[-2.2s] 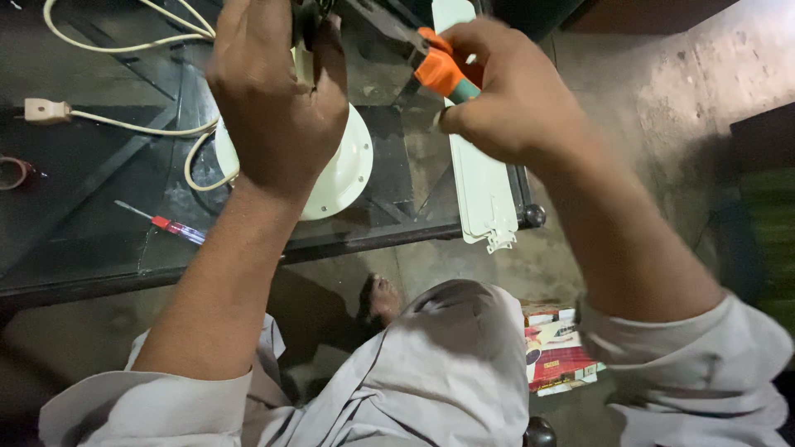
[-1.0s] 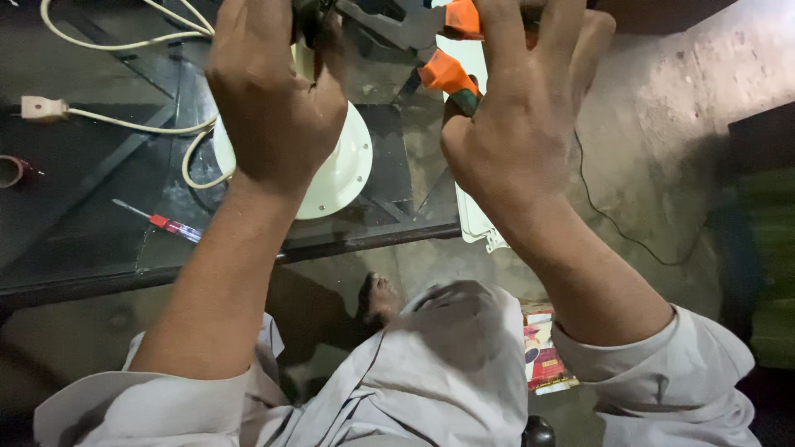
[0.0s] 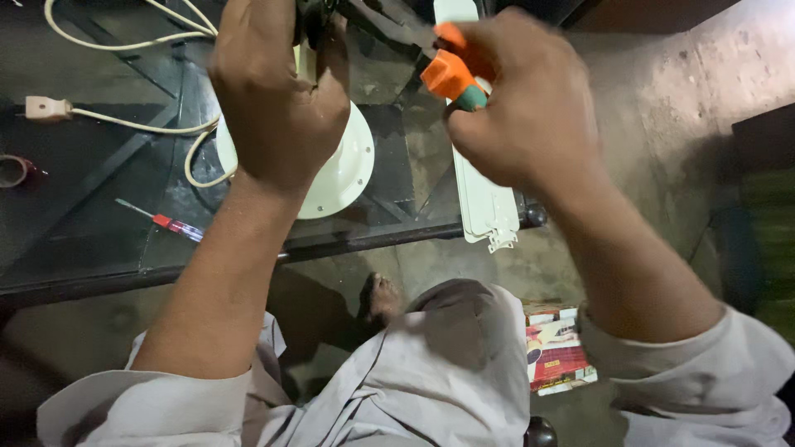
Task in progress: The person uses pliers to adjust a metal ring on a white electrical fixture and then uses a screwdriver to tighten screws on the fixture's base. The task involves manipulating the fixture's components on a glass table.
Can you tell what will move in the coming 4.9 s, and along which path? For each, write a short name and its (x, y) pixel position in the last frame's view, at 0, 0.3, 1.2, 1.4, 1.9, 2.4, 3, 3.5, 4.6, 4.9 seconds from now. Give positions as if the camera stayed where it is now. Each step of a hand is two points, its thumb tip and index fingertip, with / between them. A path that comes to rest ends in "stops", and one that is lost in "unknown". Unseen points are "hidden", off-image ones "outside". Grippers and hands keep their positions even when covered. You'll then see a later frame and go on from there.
orange and teal pliers: (442, 67) (438, 90) (444, 43) (441, 43) (439, 39) (426, 63) (456, 42) (444, 35) (455, 111) (422, 100)
left hand: (331, 23)/outside (339, 21)/outside (327, 28)/outside (329, 33)/outside (328, 26)/outside (318, 23)/outside (329, 11)/(305, 5) (333, 16)/(306, 2) (333, 9)/outside (319, 23)/(304, 3)
right hand: (464, 106)/(451, 27) (456, 144)/(423, 126) (463, 83)/outside (455, 77)/outside (447, 23)/outside (418, 105)/(415, 44) (484, 83)/outside (485, 89)/outside (425, 143)/(415, 112) (421, 138)/(416, 120)

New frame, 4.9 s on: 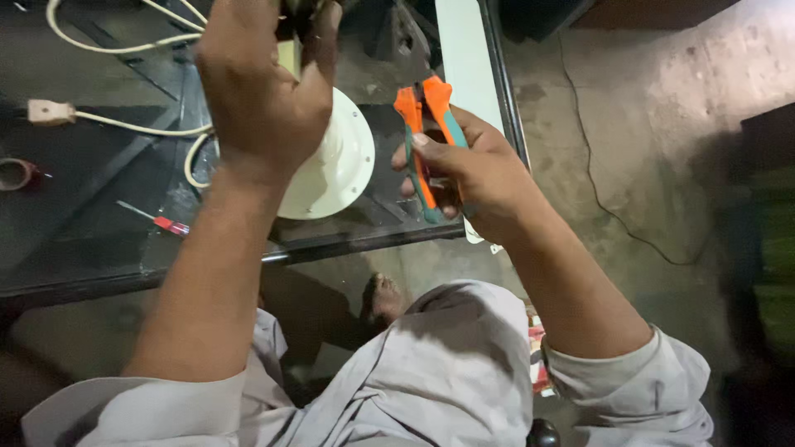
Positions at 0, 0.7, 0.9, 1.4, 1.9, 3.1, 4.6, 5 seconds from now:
orange and teal pliers: (424, 102) (432, 82) (428, 78) (426, 97) (454, 101) (441, 96) (444, 68) (440, 68)
left hand: (318, 26)/(303, 7) (313, 29)/(308, 5) (317, 29)/(310, 3) (311, 36)/outside (318, 29)/(314, 10) (332, 29)/(323, 13) (337, 19)/(321, 14) (336, 19)/(323, 15)
right hand: (422, 140)/(417, 121) (453, 138)/(453, 30) (449, 133)/(447, 22) (435, 142)/(423, 136) (454, 156)/(455, 89) (452, 142)/(445, 82) (464, 109)/(447, 19) (463, 114)/(442, 28)

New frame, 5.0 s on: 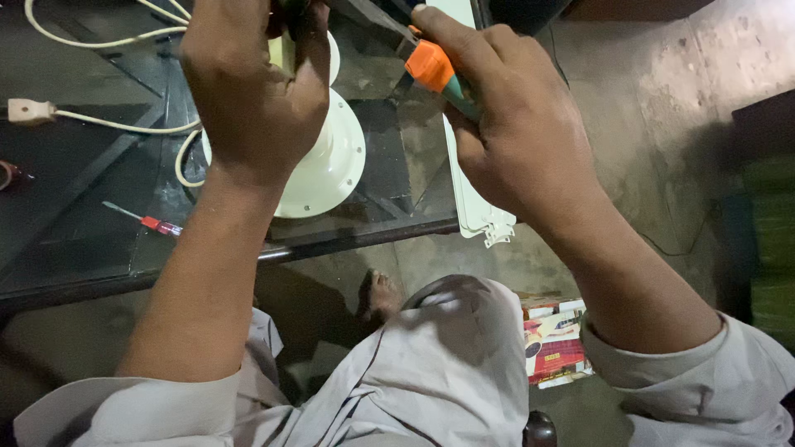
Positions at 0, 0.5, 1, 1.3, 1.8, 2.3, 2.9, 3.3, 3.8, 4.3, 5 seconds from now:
orange and teal pliers: (429, 62) (432, 61) (431, 78) (433, 80) (449, 68) (442, 81) (437, 90) (463, 64) (445, 61) (450, 45) (438, 81)
white electrical fixture with round base and cord: (322, 147) (322, 148) (324, 149) (325, 147) (328, 151) (328, 151) (329, 151) (328, 151) (333, 158) stops
left hand: (321, 13)/(307, 8) (302, 23)/(296, 7) (304, 33)/(302, 2) (312, 24)/(304, 4) (319, 30)/(308, 11) (320, 30)/(309, 8) (320, 29)/(309, 4) (324, 22)/(310, 4) (326, 29)/(306, 6) (327, 28)/(311, 14) (321, 24)/outside
right hand: (453, 109)/(429, 21) (463, 107)/(435, 18) (444, 130)/(420, 98) (448, 128)/(424, 106) (483, 124)/(465, 12) (481, 129)/(458, 32) (457, 146)/(429, 102) (508, 129)/(501, 3) (489, 115)/(503, 49) (501, 93)/(503, 21) (454, 152)/(424, 83)

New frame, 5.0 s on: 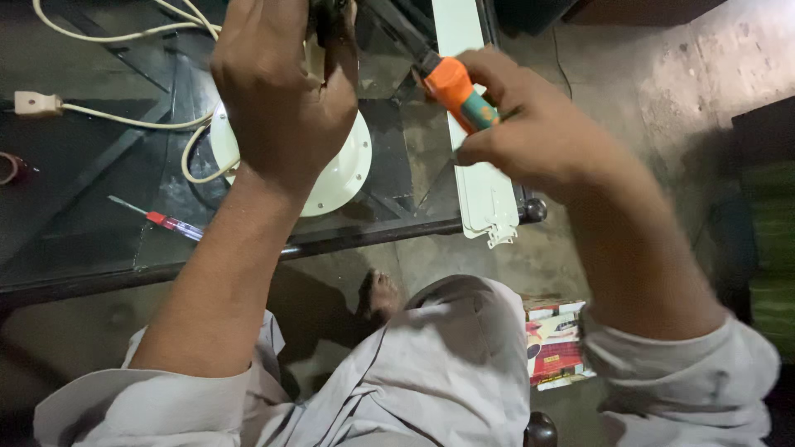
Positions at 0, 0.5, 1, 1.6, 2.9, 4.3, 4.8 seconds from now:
orange and teal pliers: (447, 81) (462, 68) (456, 48) (456, 50) (458, 44) (446, 68) (457, 58)
right hand: (462, 151)/(434, 82) (494, 133)/(484, 46) (502, 101)/(502, 12) (505, 108)/(490, 15) (501, 92)/(502, 2) (470, 143)/(439, 73) (493, 124)/(485, 18)

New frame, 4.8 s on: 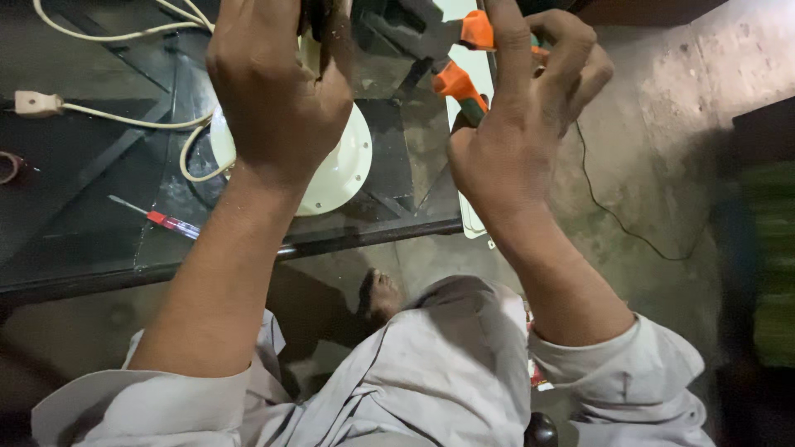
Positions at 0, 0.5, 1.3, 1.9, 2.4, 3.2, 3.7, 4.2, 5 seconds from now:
orange and teal pliers: (457, 57) (446, 45) (433, 69) (434, 127) (452, 106) (461, 80) (464, 88) (469, 97) (470, 126)
left hand: (331, 12)/outside (329, 13)/outside (322, 20)/outside (355, 21)/outside (341, 14)/outside (346, 25)/(340, 9) (350, 32)/(348, 7) (366, 33)/(356, 9) (367, 37)/(365, 9)
right hand: (493, 123)/(485, 16) (487, 99)/outside (463, 122)/(438, 43) (450, 186)/(425, 151) (481, 146)/(455, 112) (494, 130)/(470, 74) (497, 139)/(467, 86) (488, 139)/(457, 109) (521, 156)/(468, 143)

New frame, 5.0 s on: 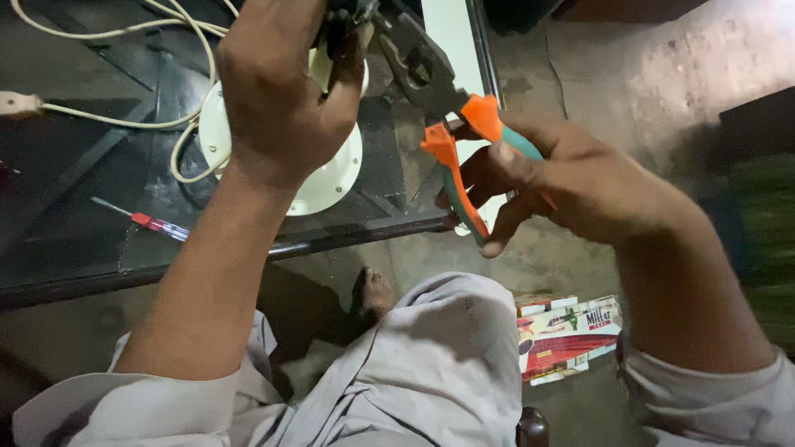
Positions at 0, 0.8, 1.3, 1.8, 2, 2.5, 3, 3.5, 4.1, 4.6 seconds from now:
orange and teal pliers: (458, 124) (458, 112) (463, 113) (462, 112) (463, 112) (460, 127) (482, 121) (465, 99) (464, 103) (470, 110)
left hand: (353, 34)/(350, 6) (345, 40)/(349, 3) (351, 44)/(352, 12) (346, 50)/outside (355, 45)/outside (349, 47)/outside (362, 36)/outside (360, 37)/outside (360, 35)/outside (368, 35)/outside
right hand: (509, 154)/(457, 141) (457, 152)/(453, 85) (461, 154)/(463, 84) (456, 148)/(454, 89) (455, 145)/(453, 106) (482, 137)/(446, 171) (475, 161)/(501, 74) (470, 137)/(485, 60) (465, 143)/(484, 70) (468, 145)/(476, 74)

